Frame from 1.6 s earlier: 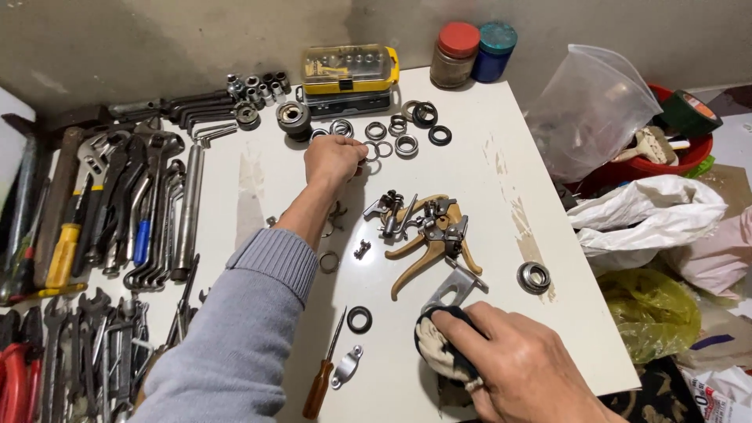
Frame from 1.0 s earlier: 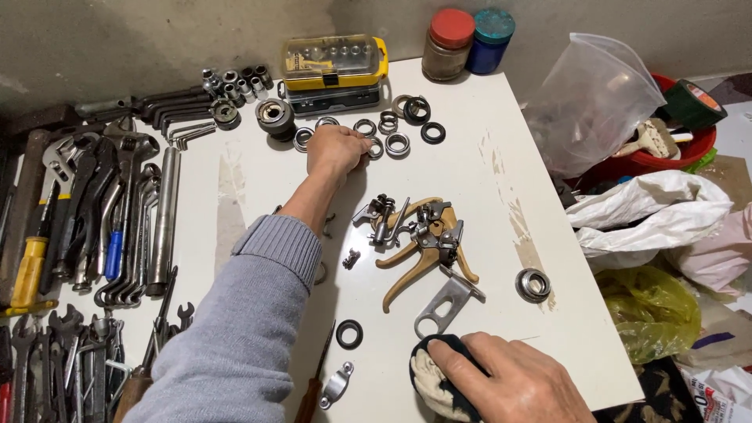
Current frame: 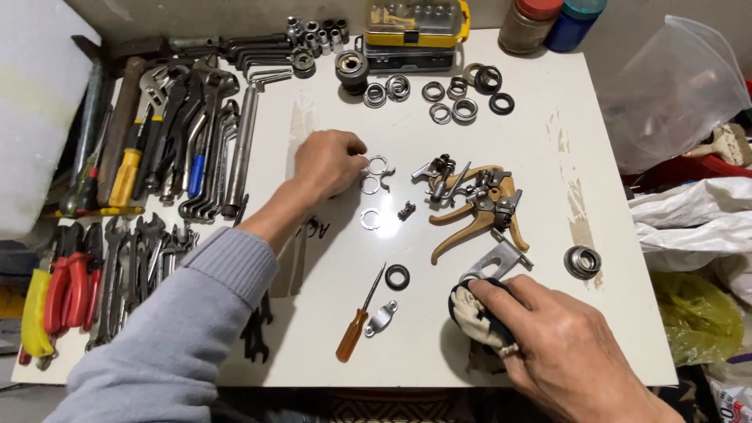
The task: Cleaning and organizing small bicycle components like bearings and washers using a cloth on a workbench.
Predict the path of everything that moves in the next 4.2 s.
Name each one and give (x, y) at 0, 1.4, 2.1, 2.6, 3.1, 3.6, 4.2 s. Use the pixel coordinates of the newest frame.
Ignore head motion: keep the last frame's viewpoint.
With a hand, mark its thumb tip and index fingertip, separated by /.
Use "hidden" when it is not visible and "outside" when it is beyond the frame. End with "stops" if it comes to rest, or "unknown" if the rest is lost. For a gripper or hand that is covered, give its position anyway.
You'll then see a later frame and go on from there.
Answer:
black and cream striped cloth: (479, 320) (472, 319) (480, 331) (450, 333) (437, 336) (427, 335) (440, 327)
thin metal washer: (371, 219) (371, 226) (402, 282) (404, 297) (395, 308) (390, 293) (390, 290)
left hand: (364, 162)/(362, 152) (373, 237)/(367, 213) (391, 281)/(398, 268) (393, 305)/(403, 288) (395, 310)/(404, 296) (387, 298)/(396, 284) (380, 289)/(389, 282)
right hand: (523, 346)/(476, 283) (507, 336)/(465, 285) (469, 318)/(457, 272) (438, 295)/(433, 267) (428, 307)/(415, 278) (421, 311)/(415, 261) (445, 288)/(434, 253)

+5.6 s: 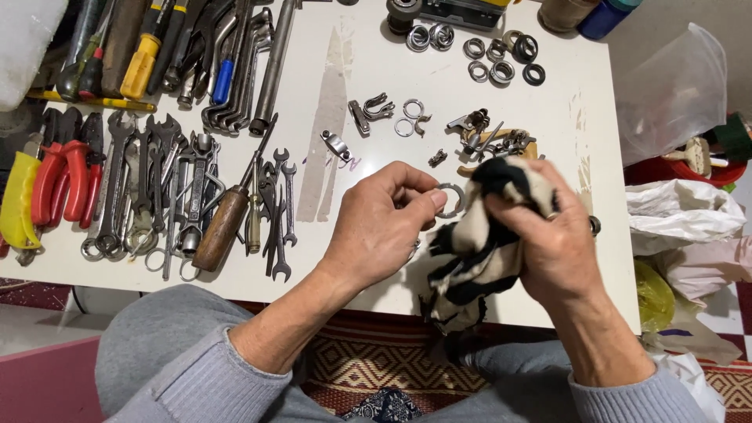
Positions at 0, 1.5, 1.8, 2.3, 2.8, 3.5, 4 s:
black and cream striped cloth: (484, 237) (473, 239) (477, 238) (472, 249) (474, 253) (482, 259) (490, 251)
thin metal washer: (448, 200) (456, 194) (459, 195) (455, 191) (464, 199) (466, 211) (449, 203)
left hand: (437, 200)/(436, 198) (447, 204)/(449, 203) (451, 209)/(454, 208) (448, 214)/(449, 189) (459, 228)/(471, 180) (467, 238)/(472, 203) (455, 228)/(462, 183)
right hand: (495, 207)/(491, 172) (475, 211)/(486, 170) (476, 210)/(487, 169) (461, 245)/(461, 193) (472, 238)/(477, 209) (475, 244)/(477, 219) (494, 223)/(488, 194)

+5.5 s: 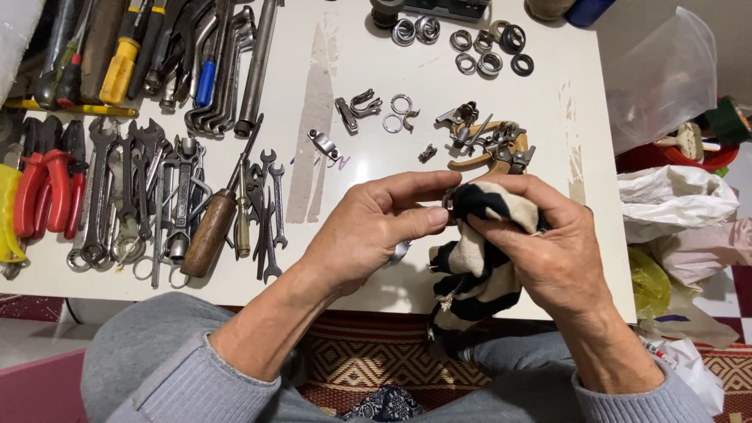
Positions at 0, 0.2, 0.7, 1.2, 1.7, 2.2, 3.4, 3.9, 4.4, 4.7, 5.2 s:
black and cream striped cloth: (479, 254) (472, 257) (482, 259) (482, 255) (494, 248) (486, 254) (505, 248) (497, 224) (515, 232) (504, 241) (517, 236)
thin metal washer: (450, 202) (450, 204) (453, 205) (456, 206) (456, 203) (455, 205) hidden (449, 79) (469, 47) stops
left hand: (441, 220)/(455, 178) (440, 219)/(457, 191) (448, 228)/(460, 186) (449, 230)/(463, 190) (445, 220)/(464, 184) (444, 197)/(472, 202) (458, 200)/(448, 184) (467, 78)/(461, 54) (471, 52)/(468, 37) (473, 48)/(471, 33) (461, 35)/(458, 22)
right hand: (478, 229)/(476, 188) (470, 237)/(456, 210) (483, 222)/(483, 189) (490, 214)/(487, 185) (509, 210)/(512, 173) (500, 244)/(477, 203) (510, 230)/(488, 195) (509, 234)/(494, 200) (513, 230)/(510, 212) (513, 239)/(497, 222) (536, 244)/(515, 214)

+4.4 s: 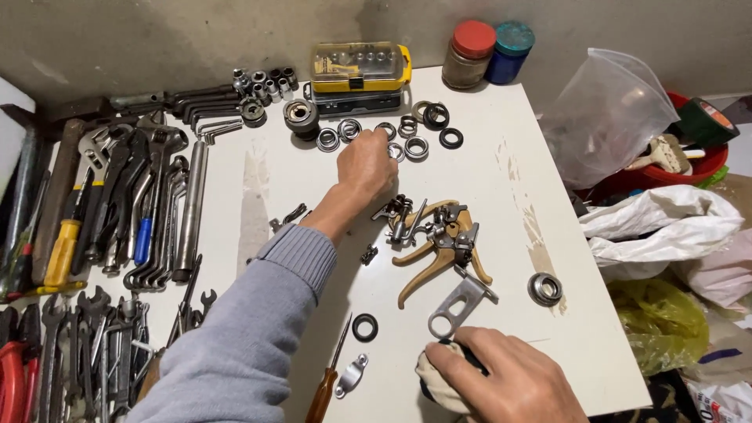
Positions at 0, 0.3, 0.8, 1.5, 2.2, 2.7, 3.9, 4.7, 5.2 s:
black and cream striped cloth: (444, 378) (445, 380) (452, 378) (440, 383) (437, 374) (445, 374) outside outside outside
thin metal washer: (343, 218) (343, 218) (343, 218) (343, 218) (340, 213) (318, 215) (367, 366) (372, 361) (369, 354)
left hand: (389, 164)/(382, 152) (391, 159)/(385, 147) (372, 155)/(366, 145) (321, 209)/(318, 199) (321, 209)/(320, 213) (307, 209)/(311, 212) (343, 379)/(356, 371) (341, 374)/(357, 362) (340, 373)/(362, 338)
right hand: (443, 374)/(434, 355) (455, 374)/(433, 358) (476, 381)/(443, 353) (468, 383)/(425, 350) (469, 382)/(425, 352) (461, 367)/(430, 343) (381, 384)/(354, 374) (393, 393)/(370, 362) (393, 405)/(364, 389)

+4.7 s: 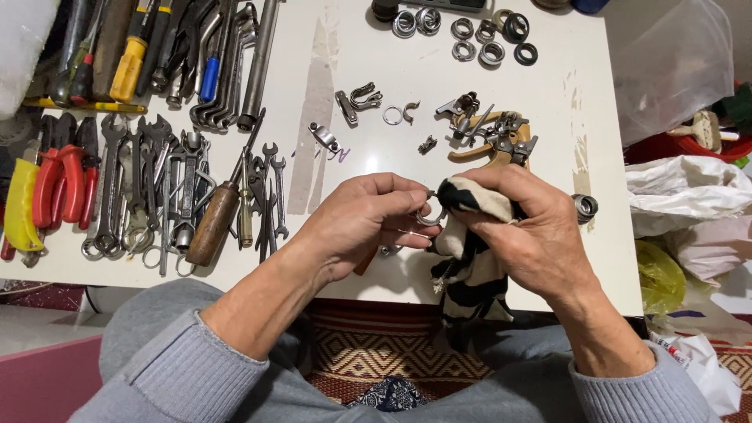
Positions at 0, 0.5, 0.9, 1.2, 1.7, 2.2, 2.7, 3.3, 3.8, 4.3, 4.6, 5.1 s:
left hand: (418, 197)/(427, 198) (422, 191)/(438, 176) (429, 194)/(447, 195) (430, 198)/(449, 195) (431, 197)/(436, 192) (419, 183)/(426, 194) (422, 187)/(428, 199) (428, 193)/(449, 191) (427, 184)/(442, 202) (429, 187)/(440, 215) (428, 191)/(443, 211) (429, 201)/(452, 193)
right hand: (467, 218)/(455, 186) (471, 222)/(454, 198) (465, 215)/(465, 190) (455, 218)/(453, 195) (476, 224)/(466, 189) (479, 215)/(473, 186) (469, 210)/(469, 177) (462, 218)/(456, 190) (472, 241)/(450, 204) (469, 234)/(454, 199) (476, 234)/(462, 202) (475, 227)/(465, 192)

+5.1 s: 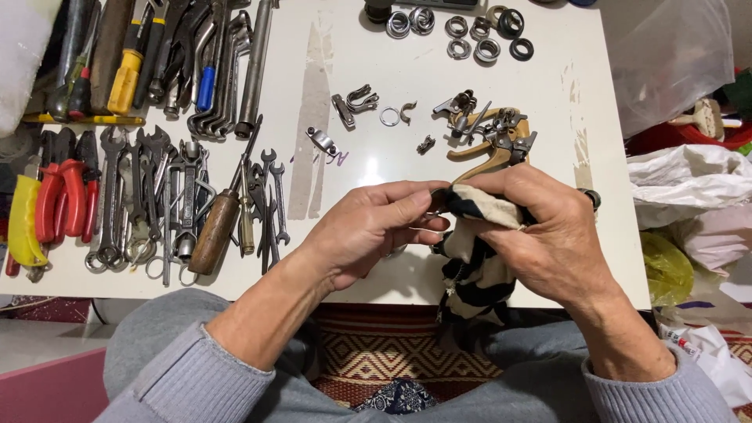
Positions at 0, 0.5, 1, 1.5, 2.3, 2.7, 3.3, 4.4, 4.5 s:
thin metal washer: (436, 206) (433, 204) (431, 202) (428, 200) (429, 194) (421, 192) (423, 195) (428, 198) (431, 208)
left hand: (425, 200)/(449, 191) (426, 210)/(446, 184) (424, 211)/(447, 191) (420, 207)/(431, 203) (421, 198)/(428, 183) (411, 191)/(422, 186) (413, 194)/(426, 195) (419, 205)/(426, 194) (429, 219)/(434, 197)
right hand: (473, 225)/(462, 191) (464, 206)/(457, 185) (470, 214)/(448, 187) (462, 223)/(443, 195) (465, 229)/(452, 196) (456, 229)/(445, 195) (469, 212)/(457, 182) (464, 225)/(449, 193) (467, 219)/(454, 190)

